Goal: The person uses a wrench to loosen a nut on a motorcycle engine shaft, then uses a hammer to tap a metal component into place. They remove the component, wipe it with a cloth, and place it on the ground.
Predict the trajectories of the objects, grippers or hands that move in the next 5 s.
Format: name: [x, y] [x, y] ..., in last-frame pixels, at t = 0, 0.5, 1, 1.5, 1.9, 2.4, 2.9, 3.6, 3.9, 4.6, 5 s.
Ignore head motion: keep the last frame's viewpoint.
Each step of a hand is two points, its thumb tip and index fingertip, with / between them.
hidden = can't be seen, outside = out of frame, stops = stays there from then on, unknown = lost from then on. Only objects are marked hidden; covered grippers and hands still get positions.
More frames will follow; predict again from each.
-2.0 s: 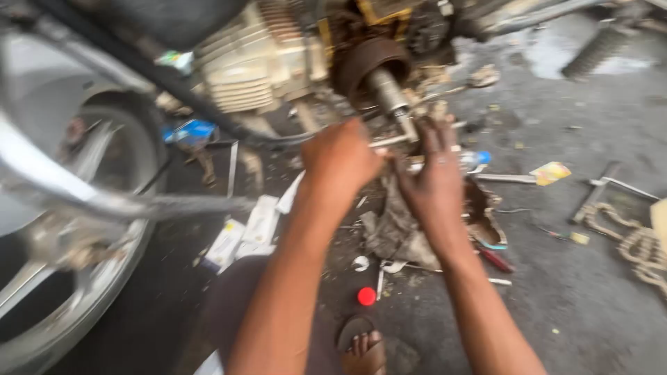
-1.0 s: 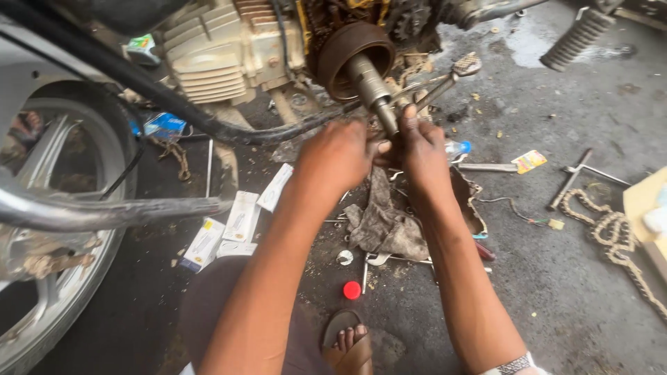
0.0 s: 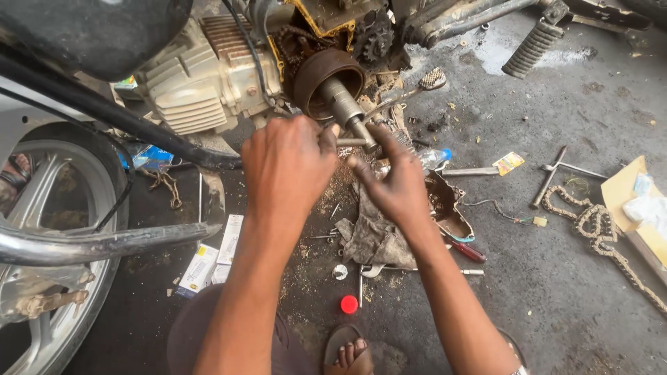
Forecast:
left hand: [327, 128]/[314, 143] [335, 161]/[334, 161] [328, 101]/[321, 149] [348, 162]/[338, 159] [301, 177]/[297, 170] [359, 149]/[330, 132] [311, 165]/[309, 159] [345, 158]/[346, 155] [310, 174]/[298, 163] [352, 148]/[350, 150] [309, 157]/[309, 157]
right hand: [350, 160]/[372, 127] [376, 126]/[367, 148] [350, 137]/[367, 131] [411, 111]/[413, 110] [360, 167]/[360, 115] [378, 118]/[364, 146] [392, 148]/[397, 92] [392, 119]/[394, 110] [383, 152]/[393, 96] [404, 115]/[412, 100] [366, 162]/[369, 103]

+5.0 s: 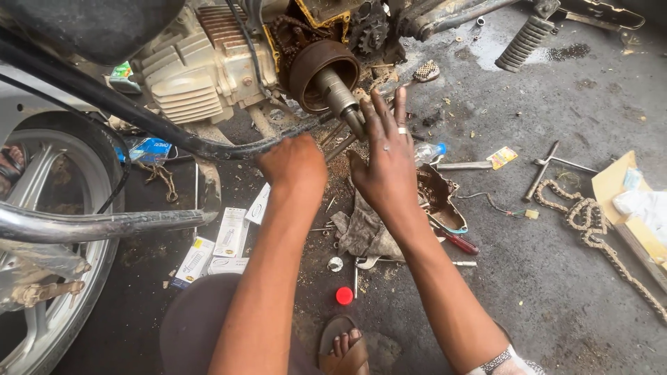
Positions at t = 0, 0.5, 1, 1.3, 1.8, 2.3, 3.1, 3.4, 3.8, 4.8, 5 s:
metal T-handle flywheel puller wrench: [353, 122] [355, 112] [360, 120] [358, 123] [356, 121] [355, 122] [356, 121] [351, 123] [368, 130] [380, 129] [377, 131]
left hand: [308, 152]/[308, 152] [338, 110]/[336, 126] [322, 152]/[324, 153] [335, 145]/[298, 168] [364, 154]/[349, 139] [304, 162]/[294, 158] [319, 118]/[286, 163] [248, 82]/[279, 111] outside/[391, 41] [371, 113]/[337, 130] [363, 101]/[352, 128]
right hand: [362, 158]/[366, 99] [356, 127]/[364, 133] [404, 115]/[418, 104] [347, 158]/[372, 110] [373, 116]/[375, 109] [391, 136]/[408, 79] [339, 145]/[373, 116] [337, 145]/[365, 121] [355, 138]/[367, 144] [400, 129]/[383, 139] [410, 120]/[398, 121]

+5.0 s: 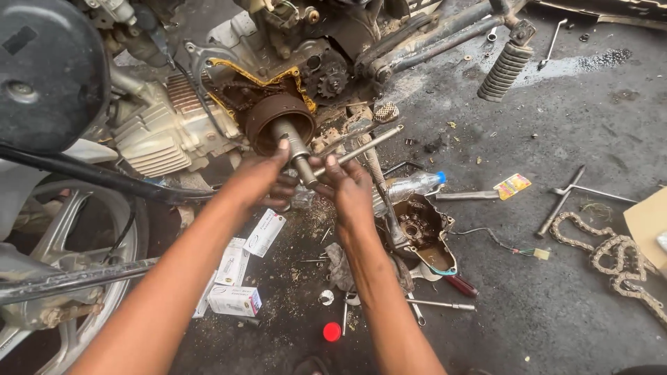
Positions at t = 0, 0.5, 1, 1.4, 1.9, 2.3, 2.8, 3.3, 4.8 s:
metal T-handle flywheel puller wrench: [304, 170] [304, 168] [308, 168] [309, 165] [304, 168] [307, 173] [313, 175] [312, 164] [304, 188]
left hand: [285, 144]/[289, 166] [298, 135]/[305, 150] [310, 163]/[311, 182] [296, 205]/[289, 214] [252, 195]/[247, 202] [285, 148]/[263, 162] [296, 143]/[290, 146] [306, 181]/[302, 170] unknown
right hand: [332, 158]/[322, 160] [324, 162]/[320, 163] [365, 138]/[372, 129] [350, 164]/[342, 137] [328, 181]/[322, 157] [305, 183]/[323, 169] [322, 185]/[338, 155] outside unknown

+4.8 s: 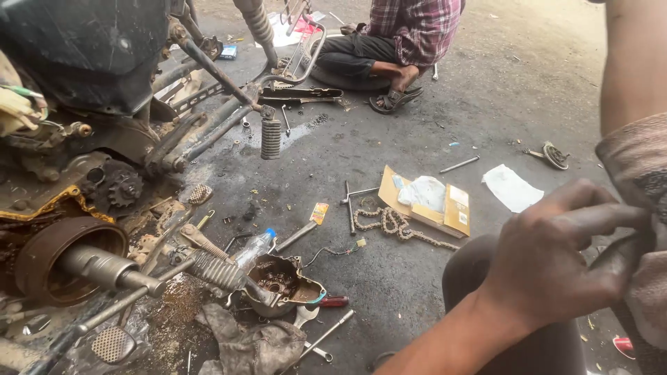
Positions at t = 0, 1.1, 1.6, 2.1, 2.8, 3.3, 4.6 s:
metal T-handle flywheel puller wrench: [138, 281] [138, 281] [138, 281] [138, 281] [157, 292] [102, 297] [104, 295]
left hand: [632, 258]/[639, 239] [646, 257]/[621, 245] [665, 353]/[666, 317] [529, 295]/[561, 273] [168, 224]/[164, 225] [191, 236]/[178, 233] [199, 238]/[182, 239]

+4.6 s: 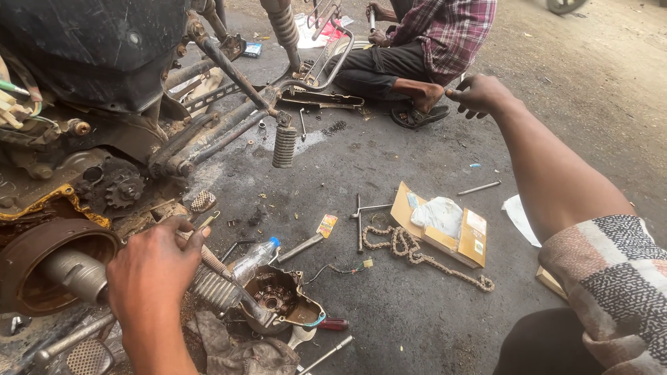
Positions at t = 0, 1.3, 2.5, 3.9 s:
left hand: [207, 235]/[188, 234] [206, 235]/[186, 232] [210, 234]/[192, 232] [89, 345]/[21, 339]
right hand: [447, 94]/[460, 97] [447, 100]/[454, 108] [438, 70]/[446, 85] [312, 217]/[329, 212]

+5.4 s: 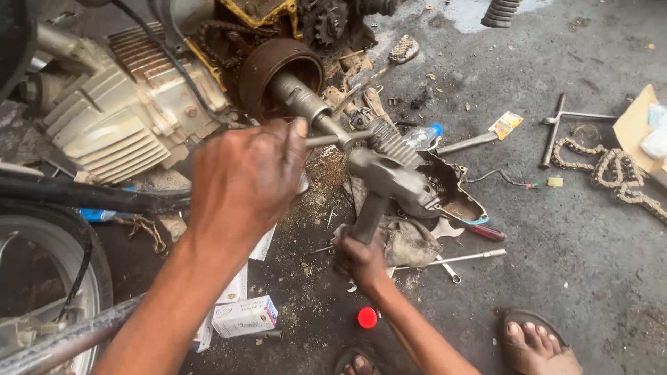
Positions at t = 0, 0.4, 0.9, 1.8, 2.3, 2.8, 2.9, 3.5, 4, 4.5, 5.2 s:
metal T-handle flywheel puller wrench: [332, 128] [334, 133] [329, 137] [333, 139] [337, 139] [328, 135] [327, 135] [335, 137] [325, 142] [326, 128] [323, 129]
steel hammer: [375, 201] [474, 260] [438, 228] [482, 260] [417, 218] [453, 227] [481, 261] [379, 212] [374, 208] [426, 228] [415, 134]
left hand: [300, 128]/[284, 160] [296, 129]/[289, 160] [277, 123]/[273, 162] [387, 36]/[342, 72] [371, 81]/[349, 88] [345, 83]/[329, 69] [352, 82]/[343, 58] [375, 75]/[372, 71] [375, 88]/[358, 85] [342, 132]/[302, 169] [347, 127]/[345, 162]
right hand: [346, 241]/[355, 245] [393, 231]/[383, 240] [380, 234]/[373, 241] [383, 245]/[385, 260] [365, 251]/[372, 256] [376, 241]/[385, 255] [378, 244]/[384, 258] [353, 237]/[357, 242] [362, 236]/[369, 241] [378, 249]/[387, 261] [432, 185]/[442, 194]

